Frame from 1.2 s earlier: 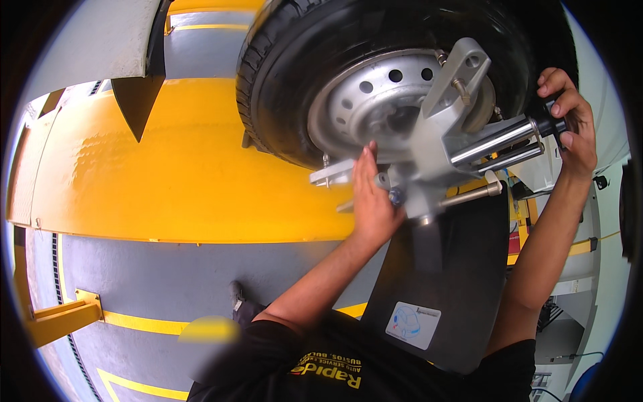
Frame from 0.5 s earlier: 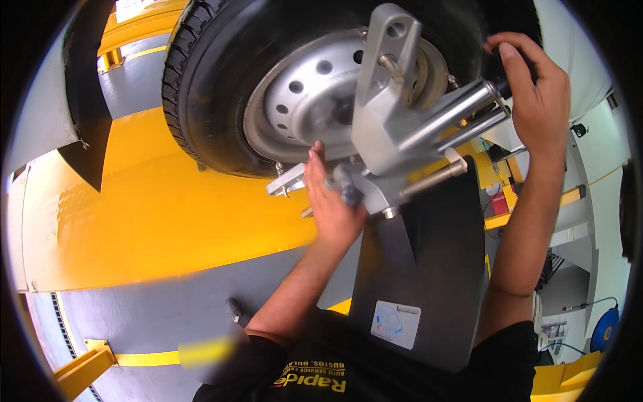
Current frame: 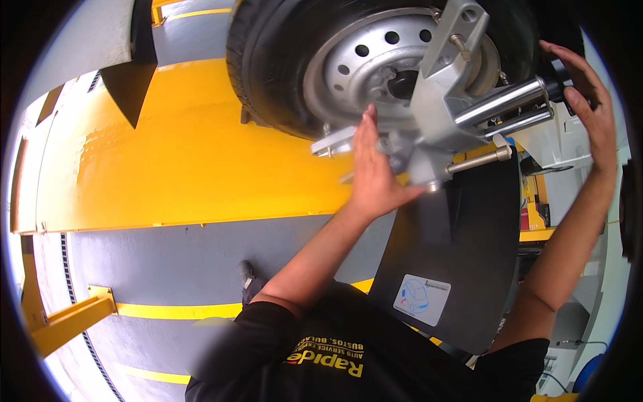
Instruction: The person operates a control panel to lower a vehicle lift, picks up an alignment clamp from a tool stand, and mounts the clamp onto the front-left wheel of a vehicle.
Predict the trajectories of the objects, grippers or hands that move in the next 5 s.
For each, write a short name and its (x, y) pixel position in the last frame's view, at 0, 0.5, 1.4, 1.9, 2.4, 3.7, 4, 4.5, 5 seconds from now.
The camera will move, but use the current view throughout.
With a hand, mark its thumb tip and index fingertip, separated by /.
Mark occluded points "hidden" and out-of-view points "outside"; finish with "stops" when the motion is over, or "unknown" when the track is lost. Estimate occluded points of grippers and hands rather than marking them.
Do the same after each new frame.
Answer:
silver wheel alignment clamp with black target plate: (437, 151) (431, 153) (359, 95) (385, 102) (386, 100) (353, 90) (347, 85) (343, 81) (380, 111)
left hand: (418, 186)/(369, 113) (415, 186)/(373, 115) (376, 142)/(351, 104) (467, 333)/(492, 262) (450, 318)/(503, 267) (304, 76)/(294, 56) (325, 79)/(314, 61) (328, 89)/(315, 65) (425, 335)/(416, 265)
right hand: (565, 91)/(549, 48) (563, 66)/(563, 54) (559, 57)/(550, 54) (424, 167)/(425, 157) (434, 149)/(435, 141) (432, 114)/(448, 100) (435, 109)/(450, 93) (430, 104)/(441, 86) (397, 175)/(389, 160)

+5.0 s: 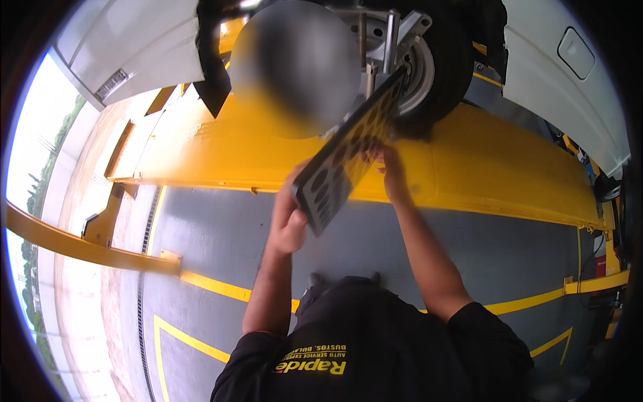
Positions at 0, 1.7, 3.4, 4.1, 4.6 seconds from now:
silver wheel alignment clamp with black target plate: (367, 100) (311, 114) hidden hidden hidden
left hand: (302, 217)/(319, 167) (316, 263)/(316, 263) (548, 296)/(546, 296) (578, 321)/(575, 319) (579, 328)/(577, 327)
right hand: (386, 149)/(385, 141) (417, 372)/(415, 372) (565, 341)/(564, 340) (588, 352)/(588, 351) unknown

